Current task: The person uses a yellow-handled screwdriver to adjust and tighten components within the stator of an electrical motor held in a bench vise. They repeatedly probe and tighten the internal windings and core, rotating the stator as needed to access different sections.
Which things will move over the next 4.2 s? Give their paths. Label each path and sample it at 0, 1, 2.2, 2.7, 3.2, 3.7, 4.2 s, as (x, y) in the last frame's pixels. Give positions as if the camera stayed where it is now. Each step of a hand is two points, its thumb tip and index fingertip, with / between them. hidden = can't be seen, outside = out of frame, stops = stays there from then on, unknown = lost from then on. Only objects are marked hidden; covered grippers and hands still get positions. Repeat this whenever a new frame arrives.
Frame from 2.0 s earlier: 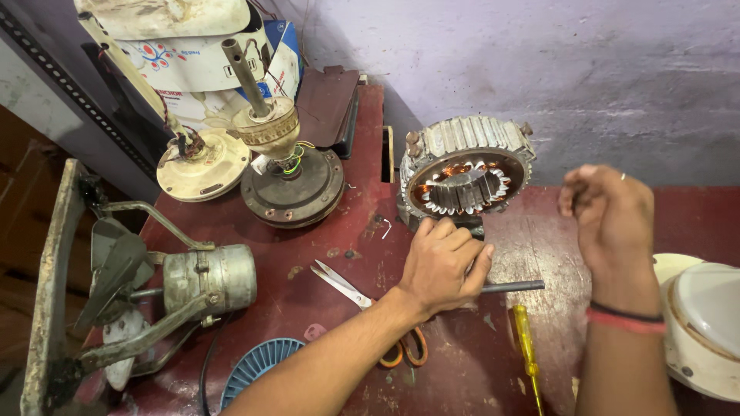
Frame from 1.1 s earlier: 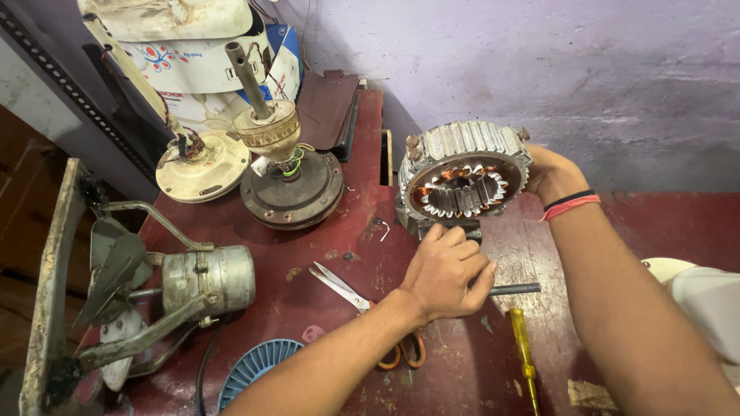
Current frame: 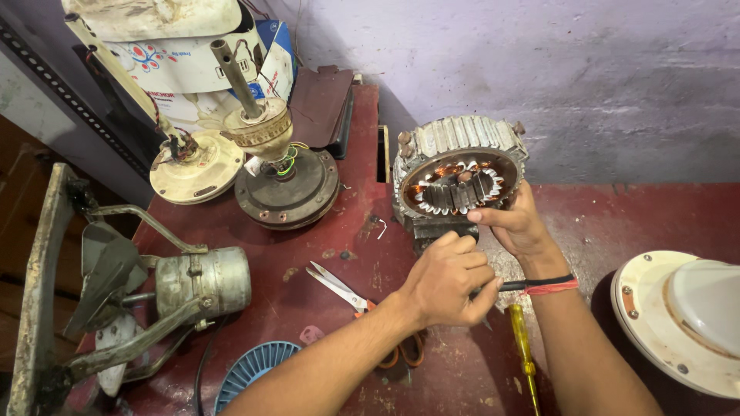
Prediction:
left hand: (496, 283)/(478, 290) (495, 298)/(477, 302) (490, 307)/(475, 308) (490, 307)/(475, 308) (489, 307)/(474, 305) (467, 245)/(462, 240) (465, 245)/(487, 214)
right hand: (471, 215)/(471, 173) (470, 219)/(472, 170) (473, 217)/(474, 167) (475, 219)/(476, 167) (475, 214)/(478, 168) (474, 217)/(479, 165) (488, 277)/(507, 235)

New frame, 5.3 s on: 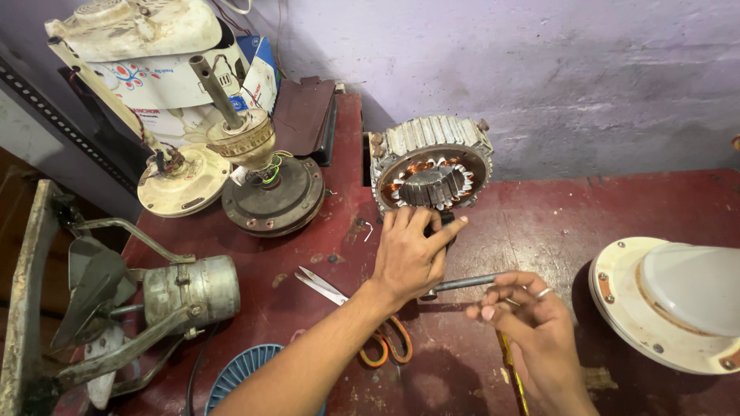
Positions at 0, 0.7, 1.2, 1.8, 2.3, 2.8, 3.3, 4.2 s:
blue plastic wire spool: (250, 379) (250, 379) (250, 379) (284, 396) (372, 351) (311, 353) (167, 343) (371, 347)
left hand: (441, 244)/(465, 223) (431, 232)/(432, 212) (413, 230)/(417, 225) outside/(294, 329) outside/(360, 288) outside/(287, 266) (159, 406)/(92, 291) outside/(343, 258)
right hand: (490, 309)/(497, 282) (469, 217)/(469, 205) (543, 313)/(555, 296) (437, 408)/(433, 370) (421, 383)/(422, 371) (563, 298)/(556, 299) (654, 332)/(655, 326) (438, 401)/(435, 264)

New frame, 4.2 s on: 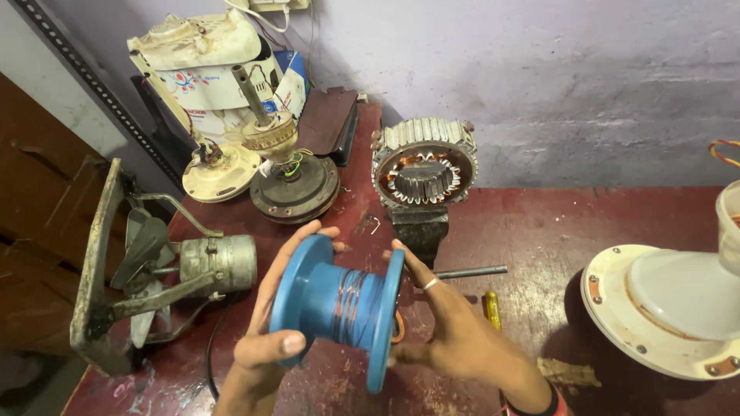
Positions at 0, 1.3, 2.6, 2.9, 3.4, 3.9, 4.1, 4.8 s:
blue plastic wire spool: (339, 306) (271, 342) (250, 330) stops
left hand: (301, 338)/(319, 227) (284, 361)/(261, 277) (428, 233)/(437, 211) (432, 229)/(440, 206) (418, 219)/(407, 210) (414, 207)/(411, 196) (414, 208)/(415, 194) (418, 205)/(402, 196)
right hand: (388, 355)/(399, 242) (609, 401)/(611, 384) (478, 232)/(480, 206) (471, 237)/(469, 226) (420, 204)/(422, 193) (419, 185)/(423, 177) (419, 189)/(426, 176) (442, 206)/(445, 203)

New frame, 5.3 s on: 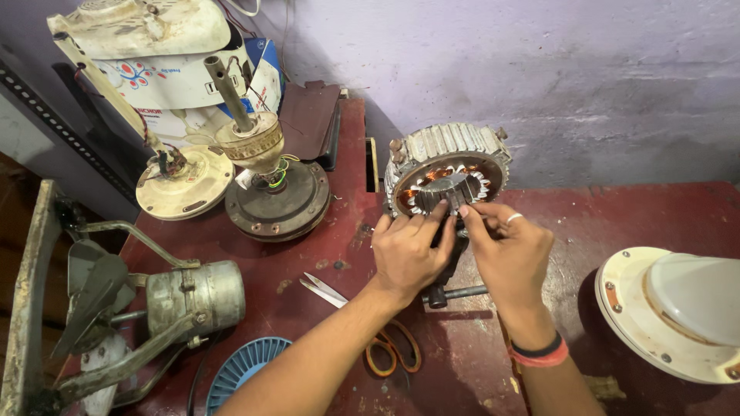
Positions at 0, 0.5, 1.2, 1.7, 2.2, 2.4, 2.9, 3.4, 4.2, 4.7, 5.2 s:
thin copper wire strand: (458, 210) (466, 237) (477, 217) (476, 217) (458, 201) (458, 202) (462, 225) (459, 208) (456, 209) (463, 223) (454, 223)
left hand: (453, 217)/(444, 201) (459, 227)/(441, 197) (462, 227)/(442, 199) (461, 226)/(442, 198) (460, 228)/(444, 199) (458, 224)/(443, 205) (455, 221)/(443, 203) (438, 240)/(434, 238) (387, 152)/(419, 155) (388, 154)/(416, 154) (385, 149)/(410, 151)
right hand: (469, 209)/(473, 203) (476, 245)/(484, 235) (484, 217)/(495, 202) (483, 220)/(487, 211) (464, 199)/(471, 193) (466, 201)/(474, 196) (470, 231)/(475, 218) (465, 207)/(472, 206) (463, 207)/(471, 202) (473, 227)/(482, 217) (465, 226)/(474, 224)

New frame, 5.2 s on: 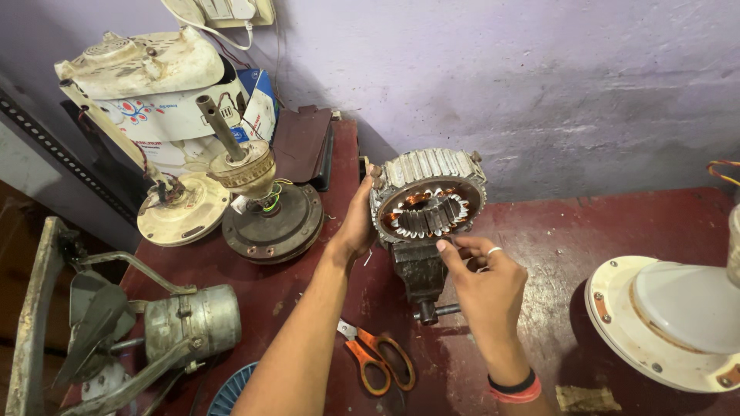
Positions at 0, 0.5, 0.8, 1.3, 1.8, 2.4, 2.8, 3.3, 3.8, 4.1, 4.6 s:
thin copper wire strand: (438, 240) (446, 242) (454, 251) (458, 264) hidden hidden hidden hidden hidden hidden hidden
left hand: (369, 171)/(397, 170) (368, 169)/(404, 170) (365, 169)/(390, 166) (366, 171)/(394, 173) (367, 172)/(388, 173) (368, 173)/(394, 170) (337, 187)/(343, 199) (485, 296)/(486, 271) (480, 299)/(482, 292) (489, 307)/(486, 301) (496, 304)/(487, 298)
right hand: (447, 244)/(456, 242) (455, 245)/(459, 249) (464, 256)/(463, 261) (469, 268)/(468, 274) (462, 248)/(509, 210) (450, 233)/(448, 186) (447, 237)/(451, 182) (449, 235)/(448, 190) stops

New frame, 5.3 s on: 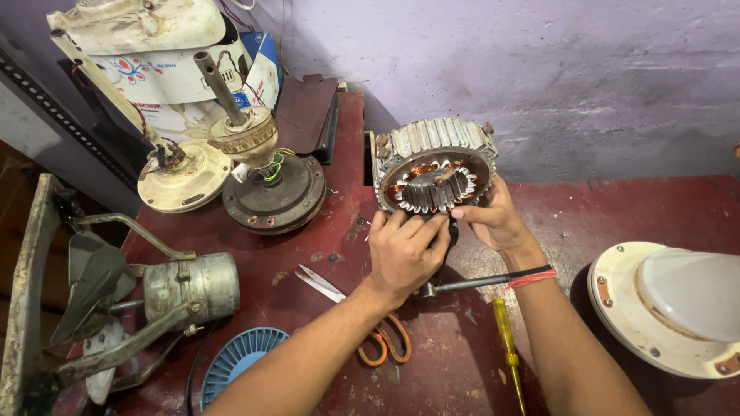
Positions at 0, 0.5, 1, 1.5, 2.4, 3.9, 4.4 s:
left hand: (447, 223)/(442, 219) (466, 239)/(461, 224) (463, 244)/(464, 236) (462, 243)/(462, 223) (451, 230)/(455, 209) (446, 228)/(450, 210) (445, 228)/(450, 212)
right hand: (454, 211)/(454, 168) (457, 208)/(454, 171) (455, 208)/(453, 170) (456, 208)/(451, 171) (462, 229)/(477, 203) (457, 206)/(448, 172) (452, 210)/(445, 170)

